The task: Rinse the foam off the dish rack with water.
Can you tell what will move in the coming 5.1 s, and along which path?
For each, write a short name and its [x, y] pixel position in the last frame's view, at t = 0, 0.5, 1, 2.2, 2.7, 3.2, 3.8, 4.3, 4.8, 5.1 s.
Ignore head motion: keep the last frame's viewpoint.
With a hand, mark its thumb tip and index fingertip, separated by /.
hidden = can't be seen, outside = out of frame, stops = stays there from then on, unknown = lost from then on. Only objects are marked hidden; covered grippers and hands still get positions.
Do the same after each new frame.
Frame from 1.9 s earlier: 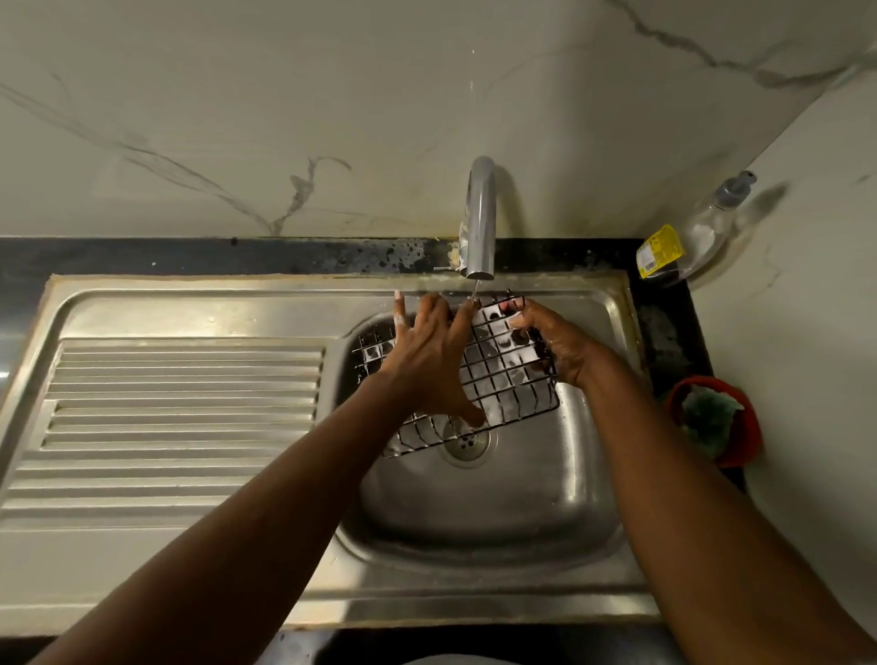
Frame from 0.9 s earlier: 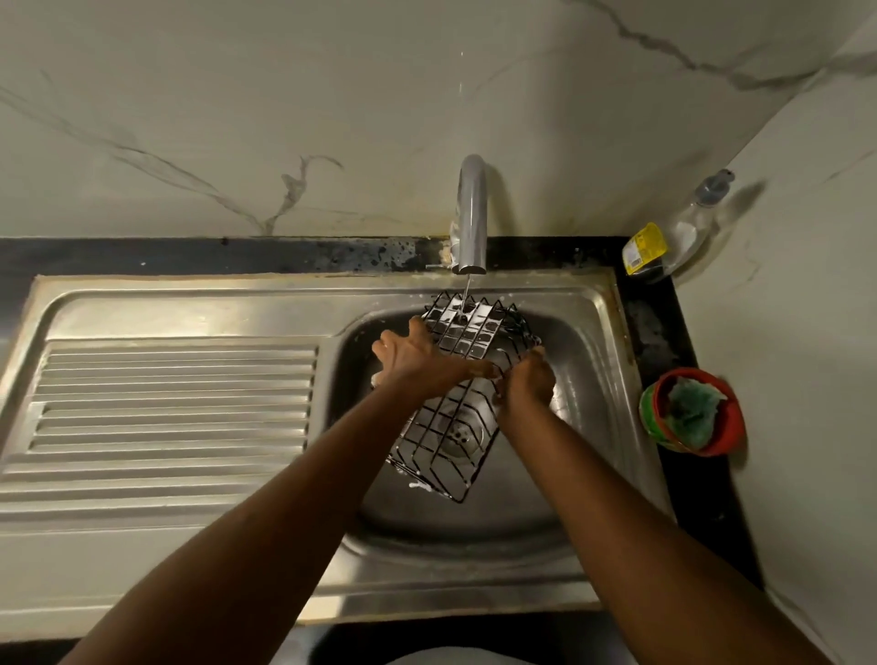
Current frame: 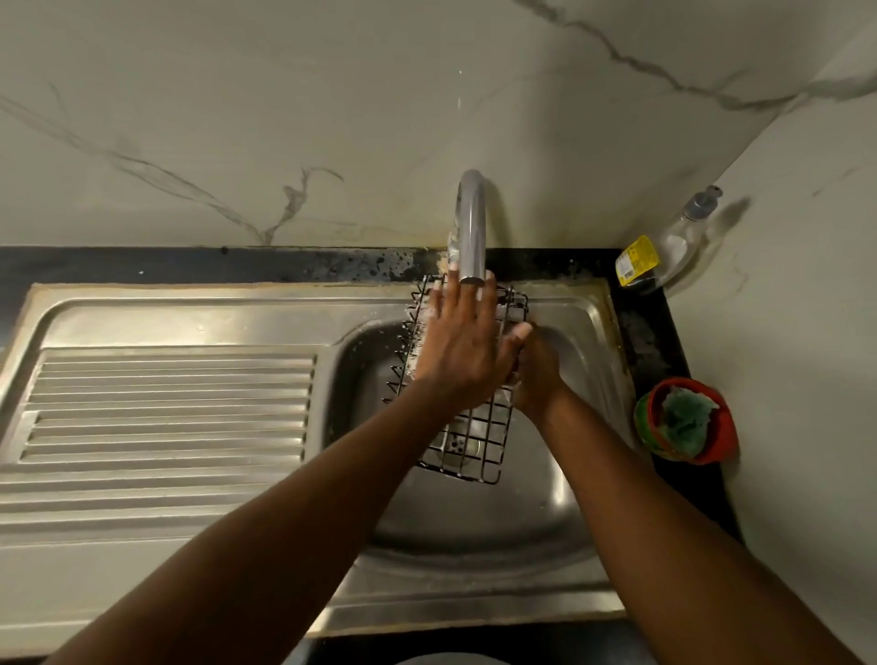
black wire dish rack: [459, 380] [464, 390] [477, 378] [470, 387] [460, 378] [453, 376] [452, 382] [451, 380] [468, 371] [472, 382]
left hand: [521, 324]/[490, 278] [482, 285]/[459, 278] [412, 339]/[417, 350] [420, 345]/[431, 377] [404, 346]/[421, 373] [393, 344]/[412, 373] [392, 352]/[412, 382] [428, 336]/[421, 369] [496, 358]/[462, 326] [488, 374]/[465, 351]
right hand: [510, 315]/[498, 336] [537, 326]/[523, 349] [543, 327]/[534, 343] [465, 284]/[480, 288] [451, 291]/[470, 273] [432, 319]/[454, 280] [412, 378]/[448, 325] [517, 323]/[497, 338] [491, 335]/[527, 302] [531, 325]/[534, 334]

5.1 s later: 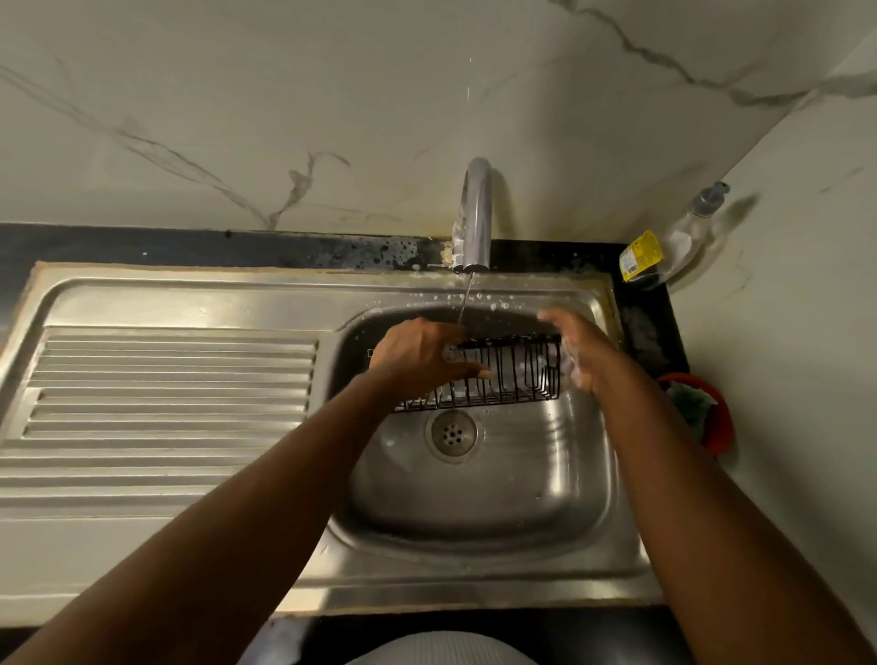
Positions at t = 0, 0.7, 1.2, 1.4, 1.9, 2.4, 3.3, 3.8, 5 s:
black wire dish rack: [473, 372] [467, 367] [457, 351] [460, 357] [489, 365] [484, 346] [492, 351] [496, 355] [493, 374]
left hand: [489, 364]/[466, 340] [395, 363]/[409, 375] [384, 334]/[398, 343] [393, 343]/[396, 338] [414, 326]/[429, 316] [406, 315]/[422, 320] [420, 333]/[427, 330] [412, 332]/[425, 341] [426, 335]/[436, 331]
right hand: [533, 316]/[535, 326] [548, 383]/[532, 320] [520, 350]/[527, 347] [485, 357]/[488, 342] [436, 400]/[404, 367] [422, 366]/[414, 310] [404, 340]/[406, 339] [412, 333]/[404, 338] [436, 401]/[415, 348]

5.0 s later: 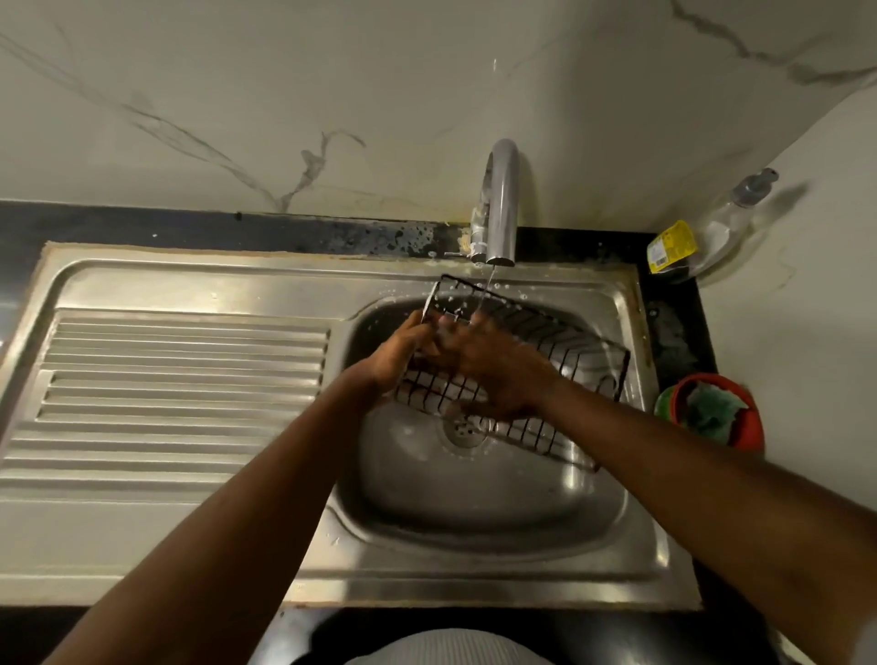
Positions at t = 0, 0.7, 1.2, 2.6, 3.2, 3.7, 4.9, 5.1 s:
black wire dish rack: [511, 370] [514, 386] [498, 373] [479, 376] [454, 378] [452, 378] [465, 381] [484, 387]
left hand: [442, 328]/[452, 323] [436, 329]/[452, 336] [432, 324]/[442, 322] [468, 296]/[477, 318] [415, 298]/[430, 335] [418, 289]/[429, 327] [474, 283]/[489, 317] [488, 293]/[505, 331]
right hand: [450, 396]/[429, 339] [434, 408]/[432, 335] [448, 375]/[454, 315] [490, 263]/[491, 285] [427, 308]/[431, 289] [450, 305]/[444, 292] [515, 299]/[526, 330] [544, 299]/[544, 336]

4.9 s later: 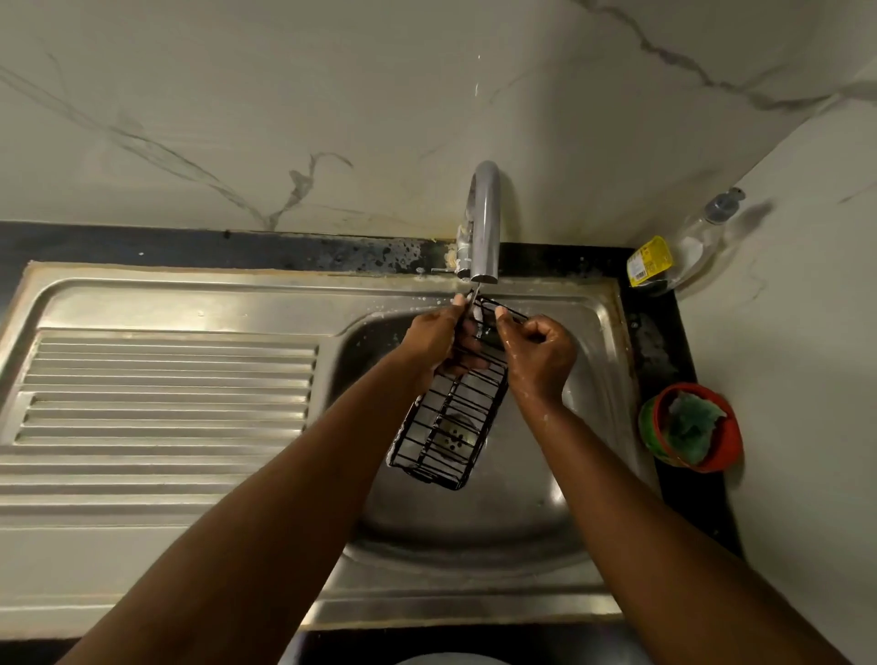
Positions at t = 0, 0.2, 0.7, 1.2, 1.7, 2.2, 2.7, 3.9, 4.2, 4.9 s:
black wire dish rack: [454, 395] [472, 401] [447, 407] [440, 399] [452, 394] [461, 386] [443, 386] [457, 409] [475, 401] [476, 395]
left hand: [461, 298]/[476, 331] [475, 308]/[492, 344] [454, 316]/[476, 339] [432, 316]/[451, 343] [420, 314]/[430, 340] [396, 322]/[409, 345] [376, 318]/[396, 339] [435, 306]/[425, 322] [455, 290]/[443, 322] [389, 308]/[423, 339]
right hand: [501, 313]/[513, 344] [529, 313]/[530, 349] [506, 332]/[518, 358] [478, 313]/[488, 309] [496, 297]/[482, 317] [485, 301]/[481, 309] [438, 297]/[447, 308] [488, 301]/[486, 316] [504, 280]/[495, 303] [469, 290]/[468, 291]

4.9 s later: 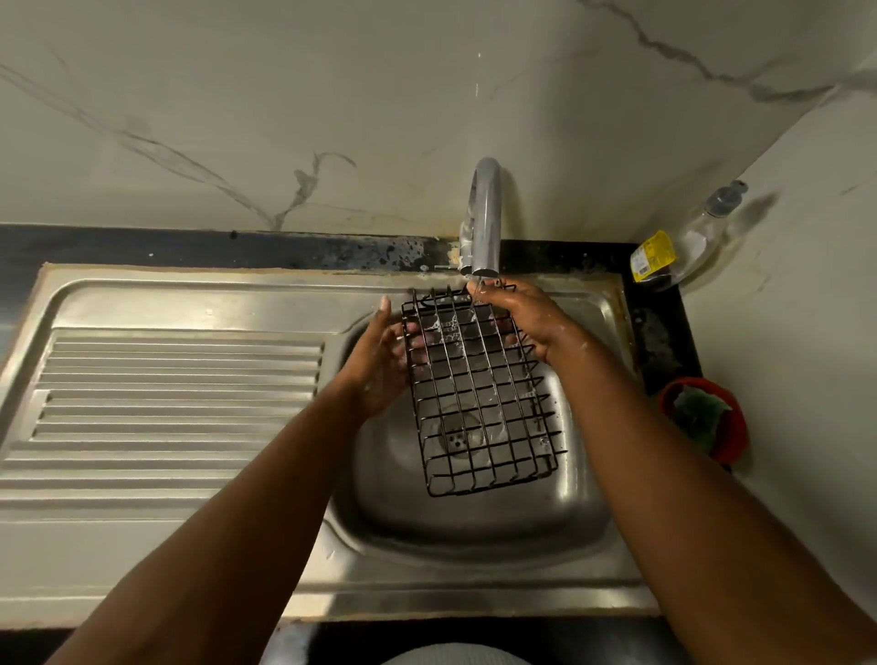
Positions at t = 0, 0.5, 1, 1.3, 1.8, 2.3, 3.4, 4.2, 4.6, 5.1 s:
black wire dish rack: [480, 389] [479, 377] [462, 369] [446, 369] [450, 366] [453, 364] [443, 369] [439, 358] [452, 329] [478, 354]
left hand: [392, 304]/[426, 335] [431, 324]/[441, 365] [410, 328]/[432, 353] [394, 331]/[416, 355] [391, 347]/[413, 357] [391, 351]/[417, 372] [415, 307]/[409, 320] [373, 317]/[393, 340] [378, 320]/[416, 342] [397, 301]/[428, 345]
right hand: [472, 285]/[471, 287] [519, 282]/[513, 300] [407, 333]/[444, 283] [431, 332]/[459, 285] [385, 358]/[411, 306] [401, 338]/[433, 291] [480, 277]/[470, 285] [474, 300]/[469, 330] [482, 275]/[490, 317] [451, 385]/[497, 380]

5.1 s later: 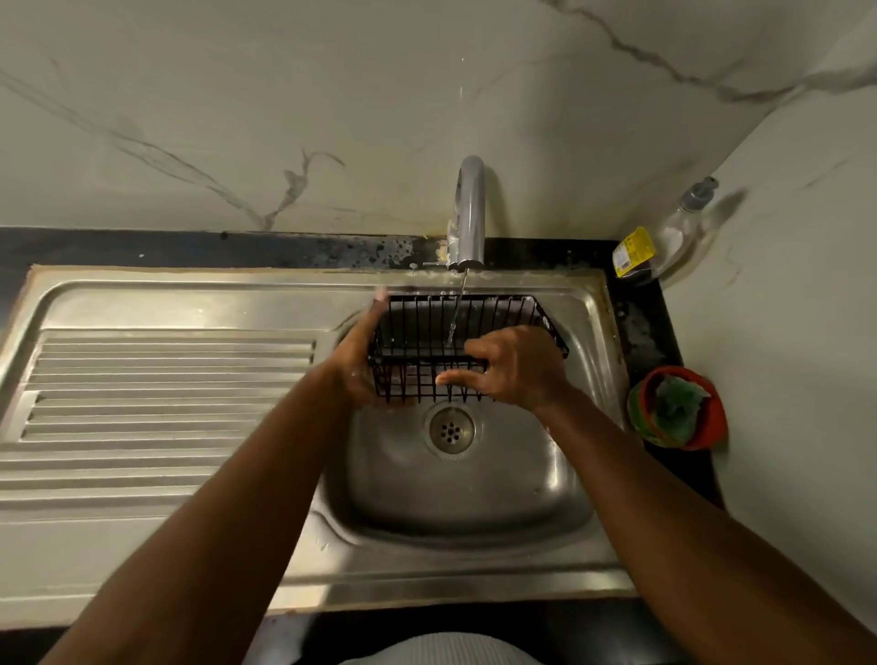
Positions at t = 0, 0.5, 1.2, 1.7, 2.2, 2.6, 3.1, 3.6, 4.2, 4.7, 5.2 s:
black wire dish rack: [466, 347] [475, 343] [478, 330] [474, 348] [470, 343] [477, 375] [468, 372] [431, 360] [449, 360] [451, 361] [432, 346]
left hand: [386, 296]/[418, 339] [396, 348]/[423, 343] [394, 321]/[420, 316] [397, 339]/[423, 338] [390, 339]/[410, 337] [411, 338]/[419, 349] [406, 321]/[416, 339] [373, 316]/[379, 335] [374, 327]/[387, 345] [382, 322]/[390, 342] [364, 309]/[375, 327]
right hand: [440, 376]/[484, 371] [477, 351]/[465, 323] [430, 347]/[423, 299] [444, 354]/[424, 335] [447, 336]/[444, 333] [440, 322]/[424, 289] [415, 311]/[435, 298] [457, 342]/[473, 341] [400, 287]/[409, 277] [438, 294]/[447, 289] [436, 300]/[447, 287]

